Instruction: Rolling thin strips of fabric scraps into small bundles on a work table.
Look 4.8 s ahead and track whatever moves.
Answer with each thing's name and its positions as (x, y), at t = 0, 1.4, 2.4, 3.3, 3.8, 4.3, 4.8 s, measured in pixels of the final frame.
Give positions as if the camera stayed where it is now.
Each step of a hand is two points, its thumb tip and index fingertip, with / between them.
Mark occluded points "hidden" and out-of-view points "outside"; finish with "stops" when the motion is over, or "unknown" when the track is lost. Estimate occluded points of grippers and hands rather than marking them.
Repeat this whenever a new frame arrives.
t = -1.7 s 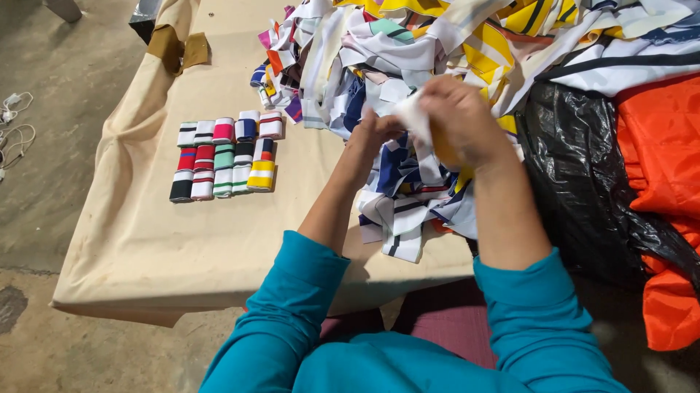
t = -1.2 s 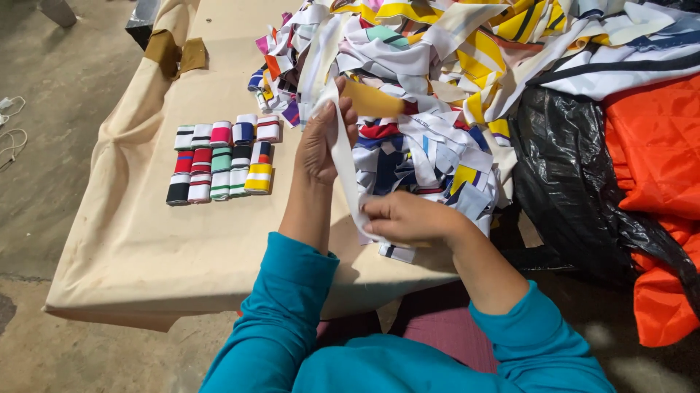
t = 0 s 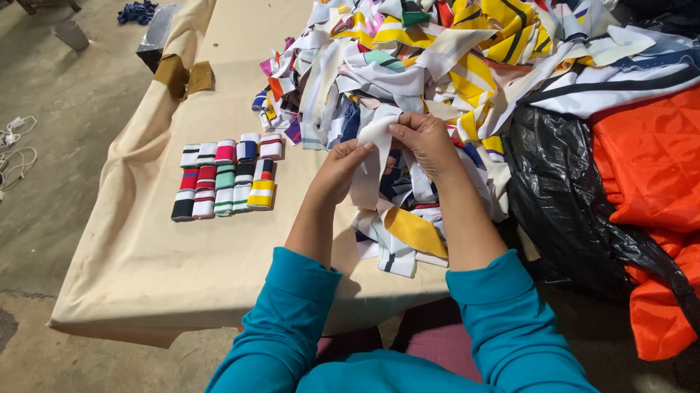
yellow and white fabric strip: (370, 164) (372, 173) (378, 175) (376, 177) (377, 177) (371, 178) (370, 176)
left hand: (377, 147)/(380, 150) (373, 146)/(380, 148) (366, 148)/(378, 152) (381, 151)/(387, 154) (381, 147)/(389, 157) (368, 142)/(375, 149) (355, 144)/(372, 140)
right hand: (387, 127)/(386, 126) (374, 150)/(364, 133) (383, 136)/(384, 134) (388, 133)/(388, 132) (385, 136)/(384, 133) (379, 156)/(372, 144) (381, 158)/(369, 145)

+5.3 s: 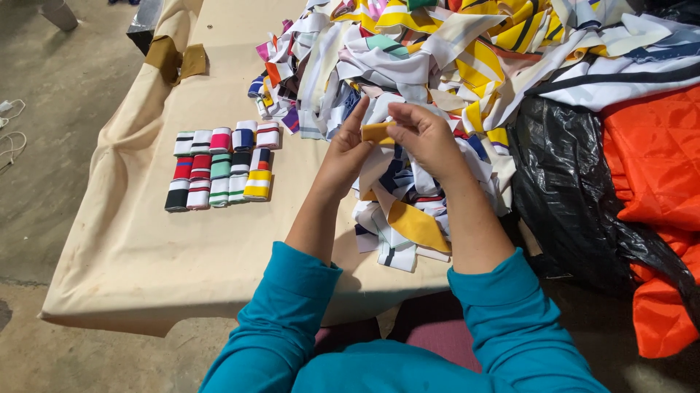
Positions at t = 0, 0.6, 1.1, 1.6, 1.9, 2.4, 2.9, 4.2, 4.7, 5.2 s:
left hand: (376, 146)/(368, 99) (382, 139)/(389, 135) (392, 142)/(399, 139) (384, 137)/(390, 139) (392, 145)/(396, 151) (367, 128)/(380, 138) (374, 134)/(383, 135) (377, 132)/(388, 140) (371, 126)/(382, 141) (364, 125)/(383, 133)
right hand: (384, 130)/(386, 108) (388, 122)/(390, 104) (389, 124)/(388, 119) (387, 136)/(386, 125) (390, 129)/(391, 117) (386, 144)/(376, 135) (387, 136)/(377, 124) (390, 123)/(388, 115) (384, 132)/(385, 123) (389, 137)/(379, 124)

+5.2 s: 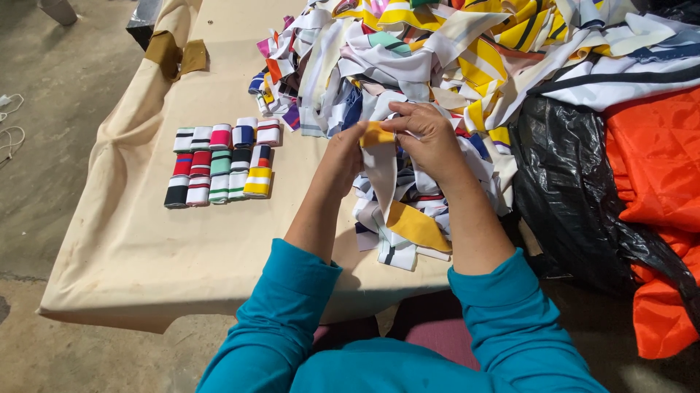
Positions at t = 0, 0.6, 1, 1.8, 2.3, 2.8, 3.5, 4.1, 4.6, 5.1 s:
yellow and white fabric strip: (380, 164) (384, 166) (395, 155) (393, 159) (387, 163) (383, 165) (391, 164) (393, 162) (391, 162) (386, 164)
left hand: (367, 124)/(385, 131) (390, 140)/(388, 107) (403, 162)/(405, 157) (390, 142)/(397, 128) (378, 127)/(389, 138) (368, 122)/(385, 127) (392, 137)/(382, 100) (391, 140)/(398, 146) (382, 133)/(393, 143) (359, 120)/(382, 126)
right hand: (391, 135)/(381, 123) (385, 136)/(383, 126) (400, 115)/(404, 105) (399, 115)/(401, 104) (390, 123)/(394, 114) (390, 129)/(379, 117) (387, 123)/(386, 114) (394, 116)/(396, 111) (388, 121)/(390, 114) (388, 139)/(377, 125)

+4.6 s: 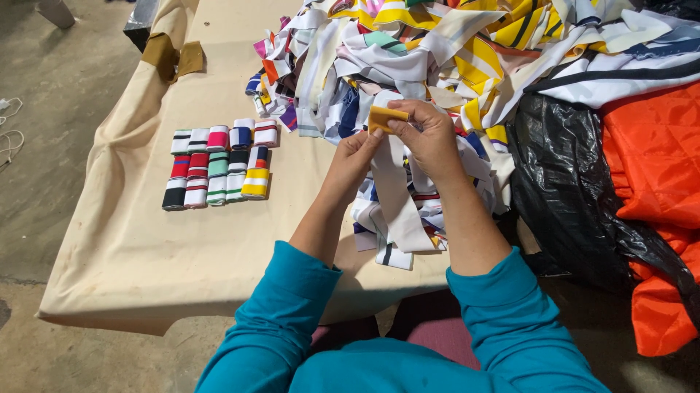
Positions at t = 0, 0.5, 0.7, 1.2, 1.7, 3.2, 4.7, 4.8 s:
yellow and white fabric strip: (389, 162) (384, 164) (386, 163) (390, 163) (399, 154) (371, 163) (377, 161) (379, 159)
left hand: (380, 133)/(392, 143) (357, 120)/(380, 126) (371, 129)/(383, 128) (385, 135)/(372, 98) (381, 197)/(399, 191) (351, 117)/(373, 132) (380, 132)/(374, 102) (384, 132)/(382, 108)
right hand: (386, 121)/(388, 114) (386, 138)/(375, 124) (393, 133)/(374, 119) (385, 129)/(381, 115) (402, 112)/(400, 95) (381, 134)/(372, 117) (385, 124)/(383, 110) (388, 121)/(389, 108)

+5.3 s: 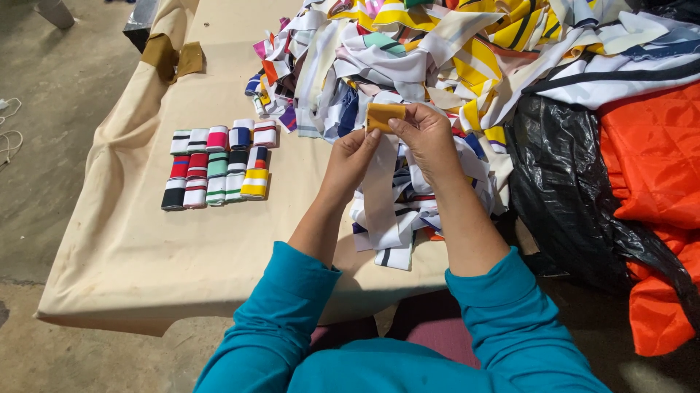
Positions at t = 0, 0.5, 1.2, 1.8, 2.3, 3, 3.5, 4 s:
yellow and white fabric strip: (381, 157) (373, 162) (375, 160) (380, 151) (374, 155) (379, 152) (385, 143) (373, 147)
left hand: (379, 133)/(387, 139) (363, 122)/(377, 130) (374, 129)/(372, 104) (377, 138)/(382, 140) (366, 128)/(379, 137) (378, 131)/(386, 133) (378, 141)/(384, 143) (367, 129)/(378, 134)
right hand: (386, 122)/(388, 112) (381, 137)/(375, 125) (380, 131)/(379, 109) (388, 125)/(388, 111) (381, 141)/(376, 127) (375, 135)/(374, 117) (387, 123)/(393, 110) (378, 145)/(377, 134)

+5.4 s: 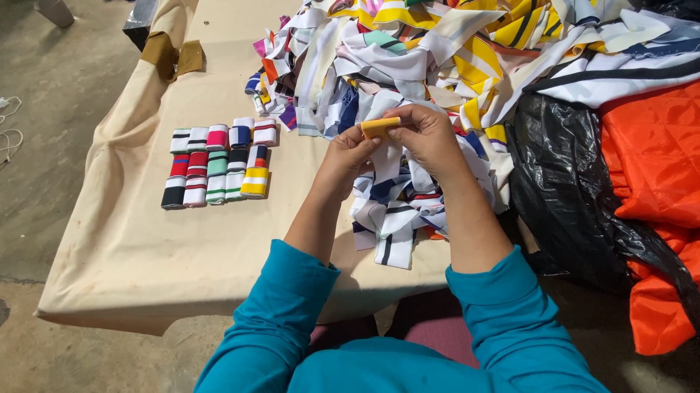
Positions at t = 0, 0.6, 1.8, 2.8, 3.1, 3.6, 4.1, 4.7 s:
yellow and white fabric strip: (383, 135) (377, 134) (382, 132) (374, 135) (373, 126) (373, 130) (374, 135) (255, 122)
left hand: (383, 140)/(383, 125) (371, 137)/(369, 117) (378, 142)/(363, 108) (357, 125)/(358, 111) (368, 132)/(353, 102) (371, 133)/(360, 105) (377, 142)/(375, 125) (256, 122)/(242, 103)
right hand: (386, 130)/(384, 114) (386, 141)/(382, 127) (386, 143)/(383, 125) (389, 141)/(378, 127) (390, 119)/(385, 105) (386, 127)/(379, 122) (384, 132)/(376, 130) (401, 123)/(393, 114)

